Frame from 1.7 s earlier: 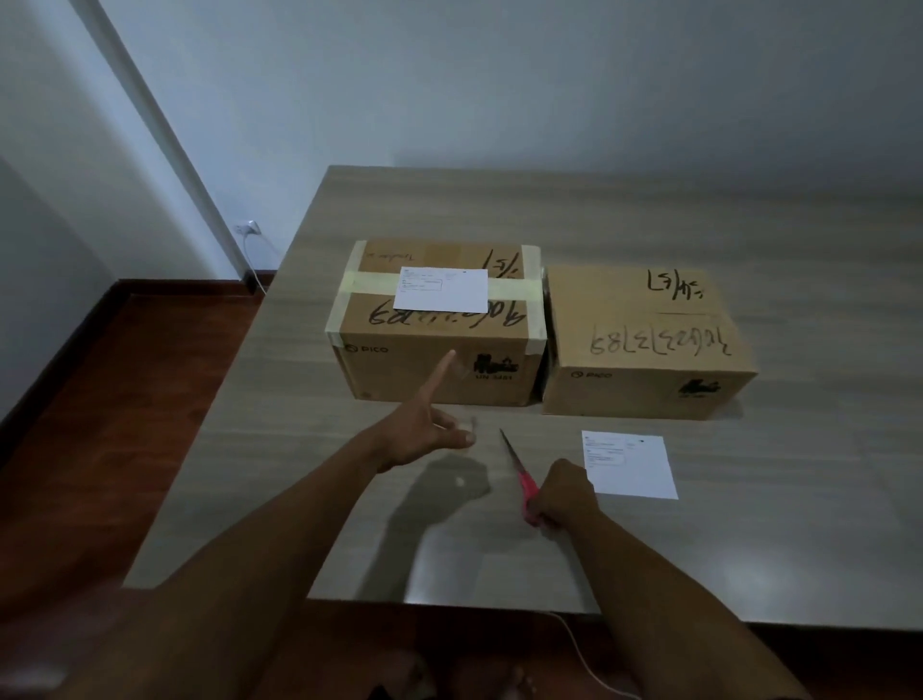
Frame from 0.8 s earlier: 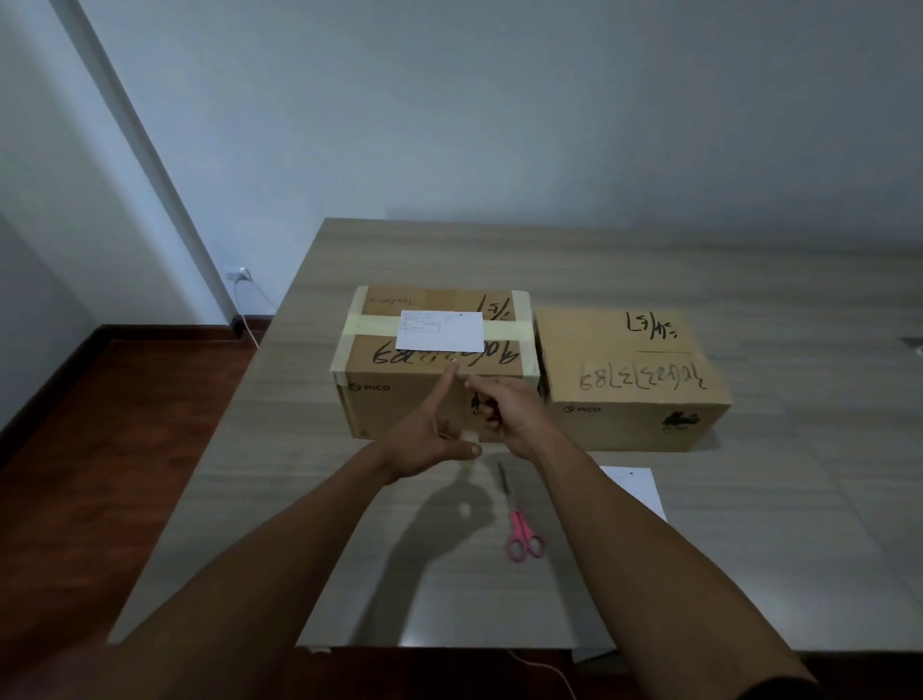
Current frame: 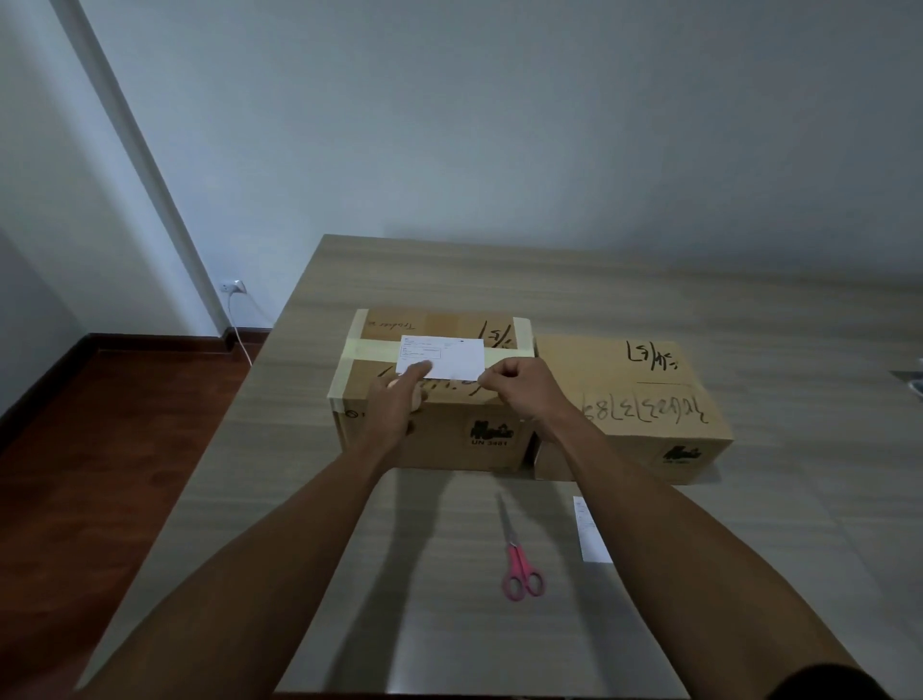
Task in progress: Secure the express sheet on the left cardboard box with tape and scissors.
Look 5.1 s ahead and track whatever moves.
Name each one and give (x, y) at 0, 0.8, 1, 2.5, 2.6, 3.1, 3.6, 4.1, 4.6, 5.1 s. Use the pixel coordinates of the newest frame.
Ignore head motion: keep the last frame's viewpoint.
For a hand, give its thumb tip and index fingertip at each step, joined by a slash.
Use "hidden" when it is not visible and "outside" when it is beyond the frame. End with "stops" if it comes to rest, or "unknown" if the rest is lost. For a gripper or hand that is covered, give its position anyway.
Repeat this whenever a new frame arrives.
small roll of clear tape: (408, 393) (434, 357) (434, 349) (444, 310) (443, 311) (445, 315) (447, 316) (443, 314) (439, 311) (476, 359)
left hand: (427, 361)/(419, 371) (469, 366)/(428, 335) (467, 361)/(428, 327) (473, 324)/(440, 287) (473, 326)/(440, 288) (468, 331)/(441, 294) (470, 335)/(441, 295) (465, 337)/(420, 296) (464, 324)/(430, 282) (481, 356)/(474, 329)
right hand: (484, 378)/(481, 384) (486, 369)/(493, 383) (484, 364)/(497, 379) (485, 328)/(496, 335) (479, 331)/(496, 335) (479, 339)/(498, 336) (480, 338)/(505, 334) (474, 336)/(504, 334) (513, 330)/(516, 333) (515, 348)/(507, 359)

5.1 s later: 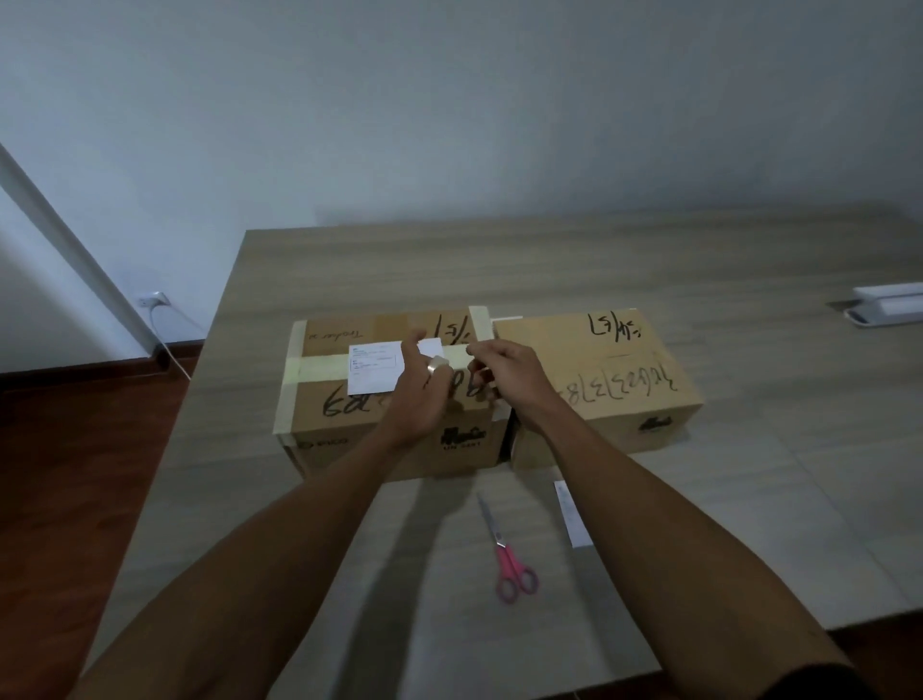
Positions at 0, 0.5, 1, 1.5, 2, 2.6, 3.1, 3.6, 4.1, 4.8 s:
pink-handled scissors: (505, 556) (505, 556) (505, 556) (505, 556) (505, 556) (505, 556) (505, 556) (505, 557) (523, 532) (524, 507)
small roll of clear tape: (436, 367) (476, 433) (484, 483) (475, 487) (486, 507) (496, 507) (489, 530) (463, 561) (448, 557) (435, 536)
left hand: (441, 364)/(429, 333) (485, 420)/(465, 391) (495, 470)/(492, 476) (488, 486)/(481, 475) (503, 498)/(482, 469) (513, 493)/(501, 465) (502, 523)/(489, 494) (478, 560)/(462, 526) (463, 552)/(449, 516) (451, 521)/(427, 482)
right hand: (476, 348)/(469, 361) (487, 417)/(486, 424) (500, 439)/(505, 459) (487, 447)/(492, 462) (488, 458)/(492, 464) (492, 451)/(497, 461) (517, 481)/(524, 492) (503, 596)/(534, 586) (535, 576)/(547, 555) (561, 534)/(557, 533)

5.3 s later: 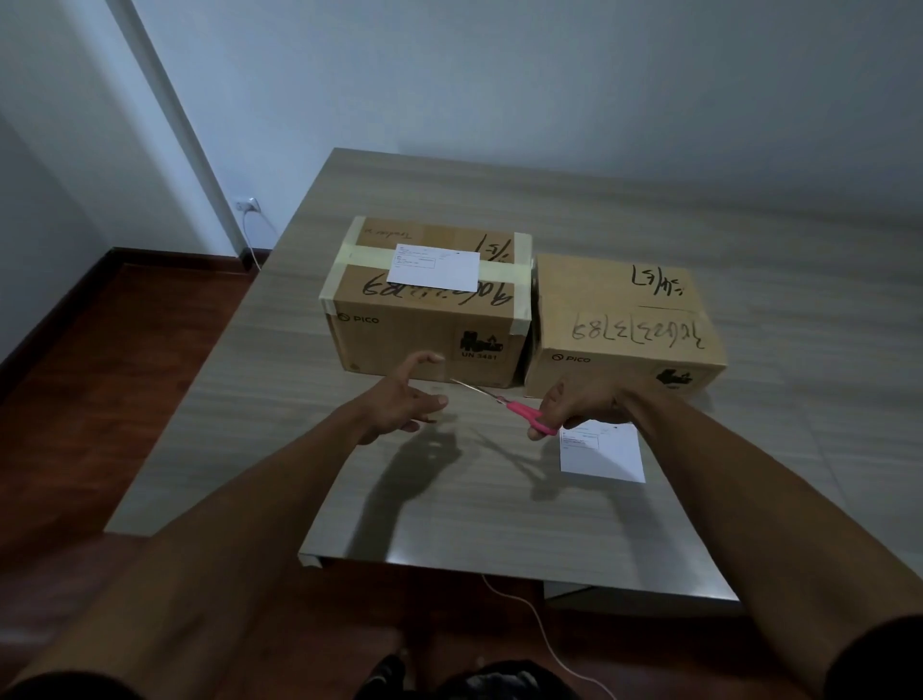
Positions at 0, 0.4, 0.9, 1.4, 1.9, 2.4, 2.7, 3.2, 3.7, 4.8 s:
pink-handled scissors: (516, 408) (514, 409) (517, 416) (508, 464) stops
small roll of clear tape: (431, 408) (446, 414) (452, 424) (443, 433) (456, 418) (456, 401) (436, 388) (389, 309) (389, 258) (433, 264)
left hand: (449, 400)/(443, 363) (462, 408)/(464, 371) (467, 424)/(469, 373) (459, 439)/(442, 375) (473, 422)/(448, 343) (472, 406)/(447, 322) (456, 395)/(435, 332) (422, 288)/(397, 294) (433, 271)/(388, 233) (458, 288)/(423, 238)
right hand: (536, 433)/(538, 435) (536, 434)/(543, 432) (536, 445)/(544, 442) (509, 498)/(529, 481) (475, 370)/(464, 377) (455, 342)/(457, 348) (458, 326)/(462, 332) (460, 295)/(462, 306) (454, 273)/(457, 281) (474, 292)/(491, 290)

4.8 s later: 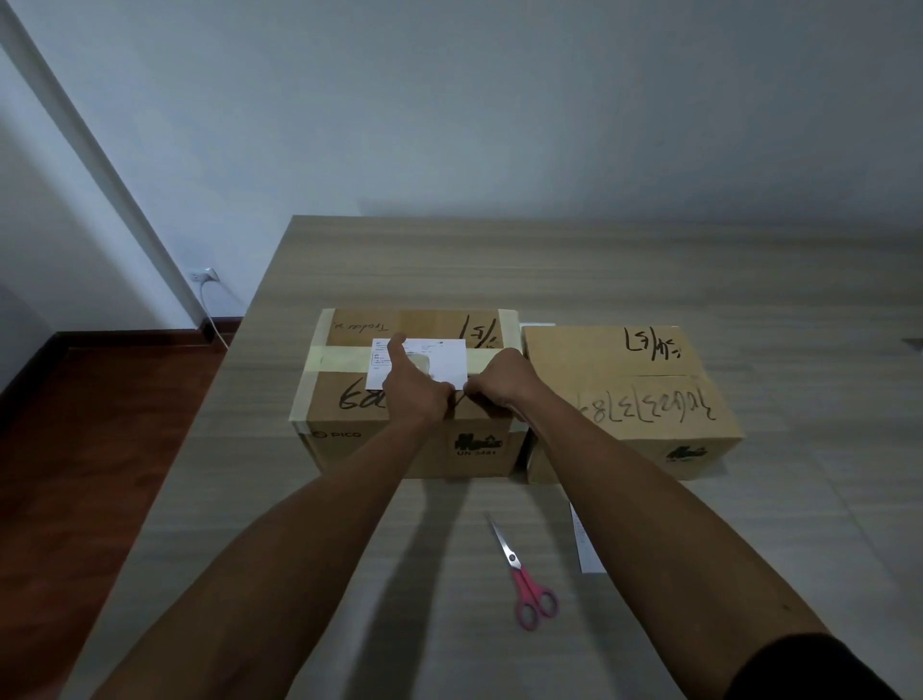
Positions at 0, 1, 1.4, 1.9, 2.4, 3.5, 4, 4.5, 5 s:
pink-handled scissors: (521, 580) (521, 580) (521, 580) (521, 580) (521, 580) (521, 580) (521, 580) (523, 580) (540, 586)
small roll of clear tape: (417, 365) (403, 372) (415, 410) (456, 511) (463, 555) (494, 556) (493, 581) (478, 590) (463, 600)
left hand: (448, 390)/(403, 336) (445, 393)/(370, 329) (437, 410)/(380, 368) (467, 520)/(433, 470) (476, 563)/(452, 513) (511, 547)/(505, 514) (503, 573)/(503, 538) (488, 576)/(481, 546) (481, 589)/(472, 552)
right hand: (465, 390)/(483, 385) (474, 398)/(495, 386) (499, 395)/(502, 390) (500, 491)/(477, 472) (481, 548)/(478, 548) (499, 509)/(500, 514) (514, 514)/(518, 502) (523, 626)/(551, 617) (564, 612)/(572, 601)

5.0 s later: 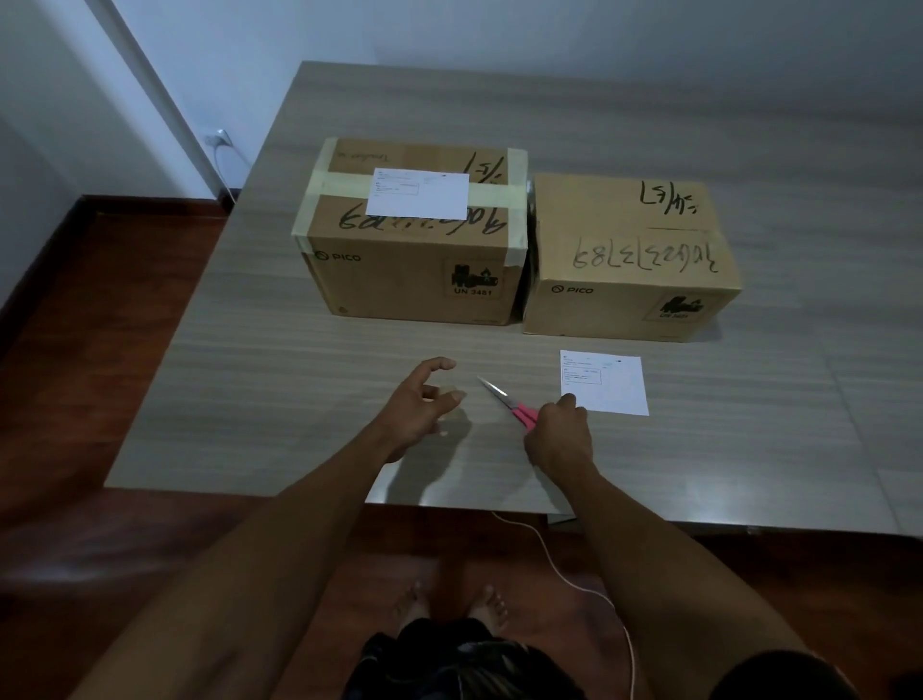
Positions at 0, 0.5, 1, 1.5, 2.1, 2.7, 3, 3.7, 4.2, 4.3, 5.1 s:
pink-handled scissors: (521, 413) (529, 373) (509, 368) (507, 368) (519, 408) (511, 423) stops
small roll of clear tape: (446, 401) (435, 383) (440, 368) (444, 377) (437, 394) (454, 383) (456, 375) (447, 358) (334, 265) (334, 241) (303, 184)
left hand: (462, 393)/(458, 366) (445, 366)/(441, 342) (455, 359)/(456, 330) (457, 373)/(464, 341) (454, 388)/(438, 318) (473, 375)/(442, 299) (478, 365)/(446, 286) (466, 360)/(439, 283) (372, 242)/(364, 252) (389, 233)/(345, 220) (338, 196)/(305, 164)
right hand: (539, 431)/(548, 426) (546, 406)/(572, 403) (531, 396)/(530, 394) (533, 391)/(532, 390) (522, 439)/(544, 420) (482, 323)/(479, 334) (469, 294)/(467, 314) (455, 288)/(461, 295) (436, 248)/(445, 268) (423, 236)/(430, 256) (376, 193)/(377, 203)

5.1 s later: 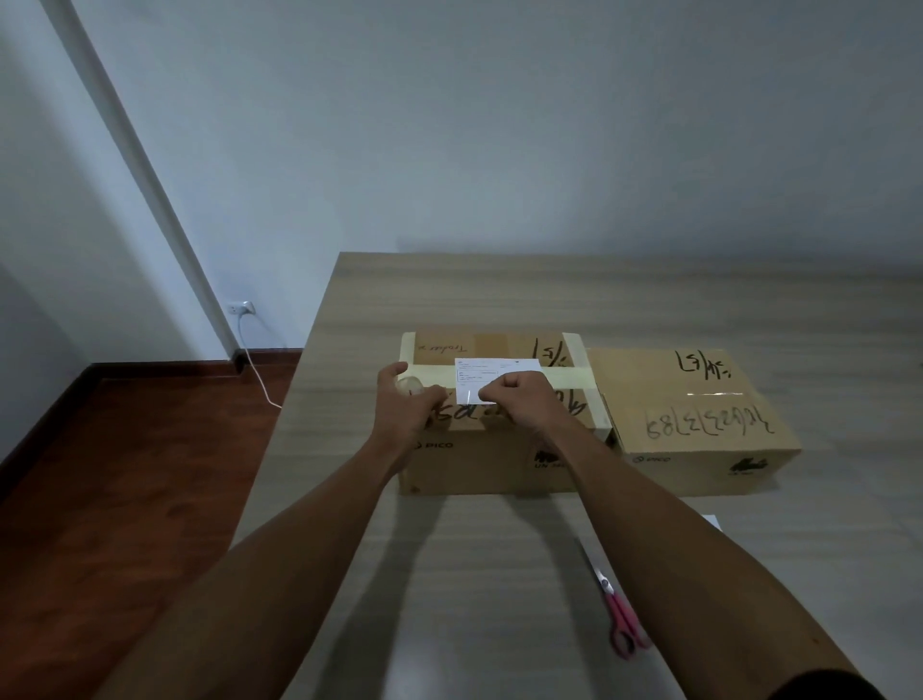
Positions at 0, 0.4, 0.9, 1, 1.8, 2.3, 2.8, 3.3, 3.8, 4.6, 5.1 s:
small roll of clear tape: (410, 387) (425, 385) (422, 380) (422, 380) (422, 380) (430, 385) (438, 390) (447, 396) (582, 449) (596, 563) (579, 588)
left hand: (445, 396)/(408, 367) (465, 397)/(421, 361) (456, 398)/(416, 363) (457, 401)/(417, 364) (456, 401)/(417, 366) (445, 402)/(407, 364) (443, 402)/(402, 356) (463, 406)/(437, 362) (587, 454)/(578, 430) (614, 587)/(586, 560) (595, 603)/(565, 571)
right hand: (482, 393)/(485, 402) (483, 393)/(486, 403) (472, 401)/(490, 408) (470, 402)/(488, 405) (463, 406)/(486, 402) (464, 408)/(491, 394) (463, 411)/(487, 397) (505, 407)/(495, 399) (626, 452)/(613, 446) (737, 575)/(727, 564) (723, 592)/(712, 580)

